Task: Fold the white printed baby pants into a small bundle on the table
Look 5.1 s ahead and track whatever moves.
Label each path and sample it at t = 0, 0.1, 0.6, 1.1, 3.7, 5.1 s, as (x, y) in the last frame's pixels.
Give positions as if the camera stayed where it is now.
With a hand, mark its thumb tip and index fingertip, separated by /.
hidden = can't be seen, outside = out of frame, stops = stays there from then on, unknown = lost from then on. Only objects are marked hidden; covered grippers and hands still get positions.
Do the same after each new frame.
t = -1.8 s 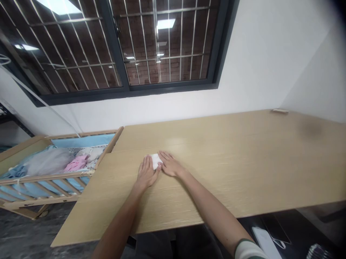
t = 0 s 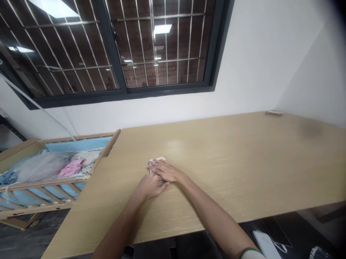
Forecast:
white printed baby pants: (158, 167) (157, 167) (158, 170) (159, 170) (127, 245) (160, 189)
left hand: (167, 183)/(166, 179) (168, 184)/(166, 180) (165, 181)/(165, 178) (152, 168)/(148, 174) unknown
right hand: (153, 169)/(147, 166) (154, 170)/(148, 167) (157, 163)/(154, 156) (161, 159)/(159, 154) (171, 187)/(161, 180) (172, 151)/(171, 148)

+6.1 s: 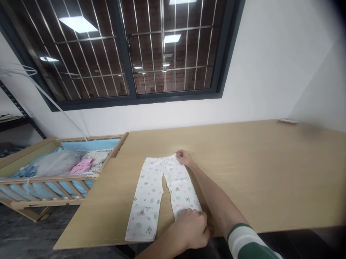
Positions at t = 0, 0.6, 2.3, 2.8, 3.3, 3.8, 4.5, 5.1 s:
white printed baby pants: (162, 193) (151, 194) (149, 197) (160, 189) (159, 192) (159, 184) (165, 176) (162, 177)
left hand: (211, 228)/(203, 224) (159, 217)/(157, 235) unknown

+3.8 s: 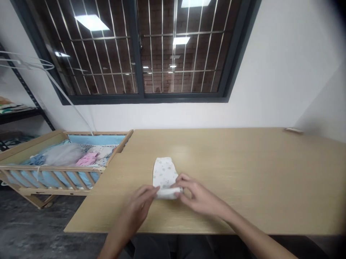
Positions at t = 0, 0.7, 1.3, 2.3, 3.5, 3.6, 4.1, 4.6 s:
white printed baby pants: (166, 180) (169, 174) (166, 175) (165, 165) (164, 163) (164, 163) (164, 162) (167, 163)
left hand: (152, 194)/(161, 189) (166, 170)/(164, 169) (169, 195)/(164, 184) (160, 168)/(159, 169) (166, 169)/(161, 159) (166, 170)/(161, 159) (161, 167)/(161, 159) (160, 163)/(161, 163)
right hand: (177, 191)/(170, 190) (165, 160)/(162, 155) (157, 165)/(154, 158) (171, 167)/(168, 166) (165, 168)/(163, 158) (167, 167)/(166, 158) (173, 167)/(167, 158) (174, 157)/(179, 147)

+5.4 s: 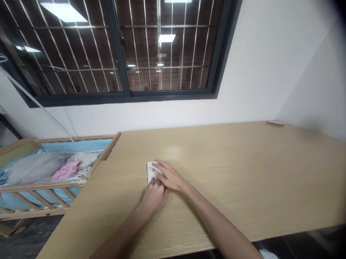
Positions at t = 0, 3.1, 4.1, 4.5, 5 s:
white printed baby pants: (154, 173) (136, 248) (162, 197) stops
left hand: (166, 188)/(166, 180) (76, 209)/(81, 202) (145, 163)/(141, 159) (183, 194)/(177, 197) (214, 236)/(202, 226)
right hand: (158, 174)/(153, 166) (180, 190)/(175, 186) (173, 156)/(172, 155) stops

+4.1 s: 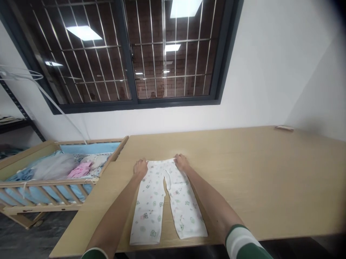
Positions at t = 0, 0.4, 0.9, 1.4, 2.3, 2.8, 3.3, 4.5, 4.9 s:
white printed baby pants: (165, 197) (165, 195) (164, 197) (157, 198) (148, 201) (149, 201) (150, 200) (157, 212) (157, 189)
left hand: (149, 164)/(146, 161) (183, 192)/(178, 195) (210, 230)/(201, 223) (175, 220)/(181, 216) (149, 243)/(148, 225) unknown
right hand: (176, 159)/(175, 158) (176, 158)/(176, 159) (175, 157)/(175, 157) (168, 151)/(169, 149) (128, 186)/(127, 174) (138, 204)/(131, 192) (147, 167)/(145, 161) (176, 251)/(166, 247) (161, 170)/(160, 169)

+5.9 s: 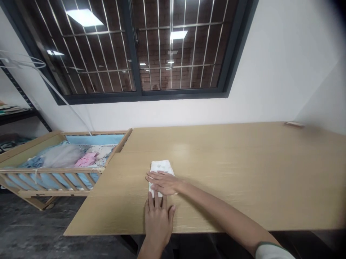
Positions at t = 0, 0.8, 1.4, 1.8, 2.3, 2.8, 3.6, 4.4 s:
white printed baby pants: (162, 178) (162, 178) (161, 168) (161, 166) (160, 164) (161, 166) (164, 163) (171, 170)
left hand: (170, 205)/(165, 192) (153, 194)/(157, 194) (152, 166)/(152, 164) (151, 163)/(151, 159) (168, 169)/(162, 159) (163, 168)/(155, 159) (156, 167)/(159, 163) (167, 173)/(166, 168)
right hand: (152, 186)/(146, 177) (165, 192)/(163, 181) (169, 163)/(169, 161) (168, 160)/(170, 156) (161, 172)/(157, 162) (166, 166)/(166, 157) (173, 165)/(168, 158) (175, 154)/(174, 152)

